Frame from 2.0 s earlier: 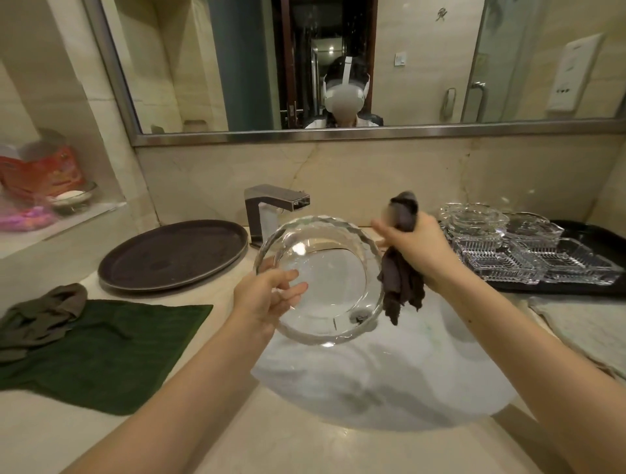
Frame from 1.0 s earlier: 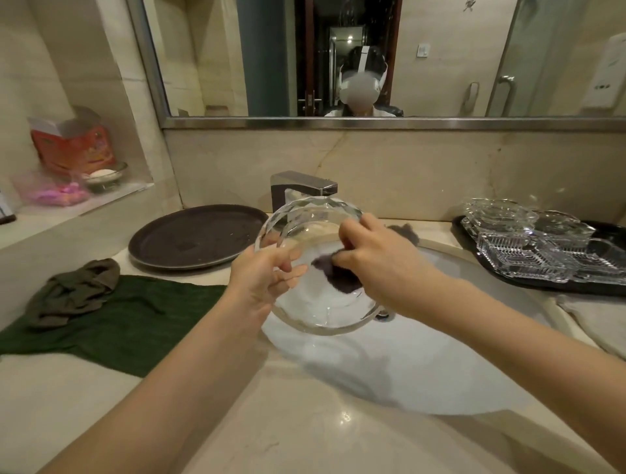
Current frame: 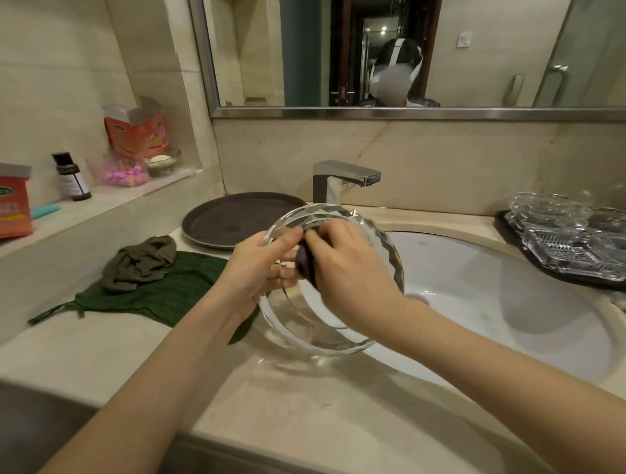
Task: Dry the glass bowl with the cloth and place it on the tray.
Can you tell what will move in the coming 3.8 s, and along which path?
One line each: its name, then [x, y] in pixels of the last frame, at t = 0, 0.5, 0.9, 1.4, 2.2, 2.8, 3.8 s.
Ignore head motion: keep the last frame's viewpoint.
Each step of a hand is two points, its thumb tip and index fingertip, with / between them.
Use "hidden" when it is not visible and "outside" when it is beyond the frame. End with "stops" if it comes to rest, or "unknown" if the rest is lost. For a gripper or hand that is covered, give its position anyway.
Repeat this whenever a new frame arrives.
round faceted glass bowl: [331, 280] [328, 278] [332, 277] [327, 282] [330, 280] [311, 284] [285, 275]
dark purple-gray cloth: [306, 262] [420, 234] [304, 268] [264, 221] [380, 262] [391, 284] [363, 273]
left hand: [303, 229]/[306, 238] [305, 247]/[302, 235] [305, 228]/[308, 234] [297, 249]/[300, 236] [289, 262]/[292, 235] [260, 280]/[267, 247] [303, 223]/[283, 201]
right hand: [312, 266]/[311, 249] [373, 262]/[376, 278] [310, 265]/[304, 243] [282, 226]/[264, 213] [362, 181]/[359, 206] [346, 216]/[345, 210] [293, 224]/[314, 202]

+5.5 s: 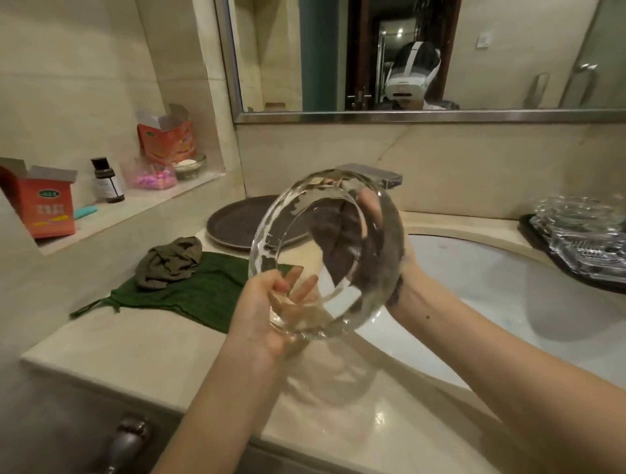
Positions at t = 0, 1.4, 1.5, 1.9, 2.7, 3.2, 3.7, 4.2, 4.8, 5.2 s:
round faceted glass bowl: [326, 254] [381, 282] [382, 278] [366, 272] [359, 273] [371, 273] [380, 275] [343, 255] [556, 250] [624, 273]
dark purple-gray cloth: [358, 249] [456, 243] [464, 242] [353, 244] [406, 255] [462, 246] [491, 232] [444, 276] outside outside
left hand: [293, 289]/[304, 271] [328, 271]/[330, 253] [333, 264]/[325, 245] [324, 266]/[319, 230] [318, 278]/[316, 236] [328, 278]/[326, 233] [330, 284]/[328, 246] [301, 271]/[298, 238] [492, 253]/[509, 231] [552, 266]/[572, 248]

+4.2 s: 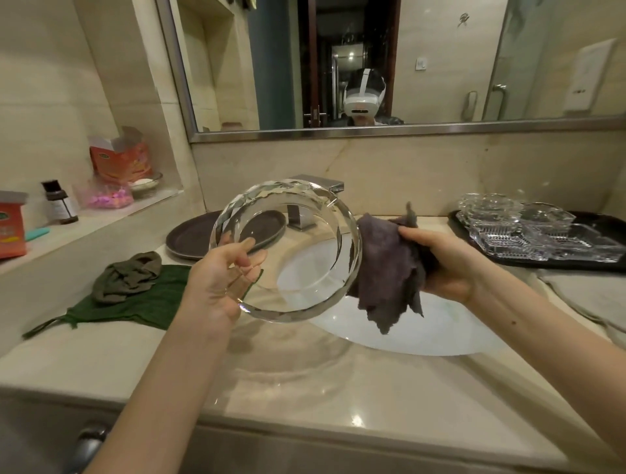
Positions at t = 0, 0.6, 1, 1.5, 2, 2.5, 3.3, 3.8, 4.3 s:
round faceted glass bowl: [286, 250] [450, 231] [499, 245] [433, 259] [362, 249] [262, 224] [233, 232] [232, 234] [233, 223]
dark purple-gray cloth: [389, 269] outside outside outside outside hidden hidden hidden hidden
left hand: [250, 266]/[245, 239] [405, 238]/[414, 219] [451, 244]/[462, 229] [392, 256]/[400, 238] [330, 236]/[326, 248] [235, 218]/[235, 228] [202, 230]/[198, 238] [205, 232]/[193, 237] [209, 217]/[201, 220]
right hand: [394, 234]/[377, 236] outside outside [484, 251]/[486, 249] [400, 234]/[398, 234] [289, 206]/[296, 209] [253, 209]/[259, 211] [253, 209]/[261, 212] [259, 206]/[266, 209]

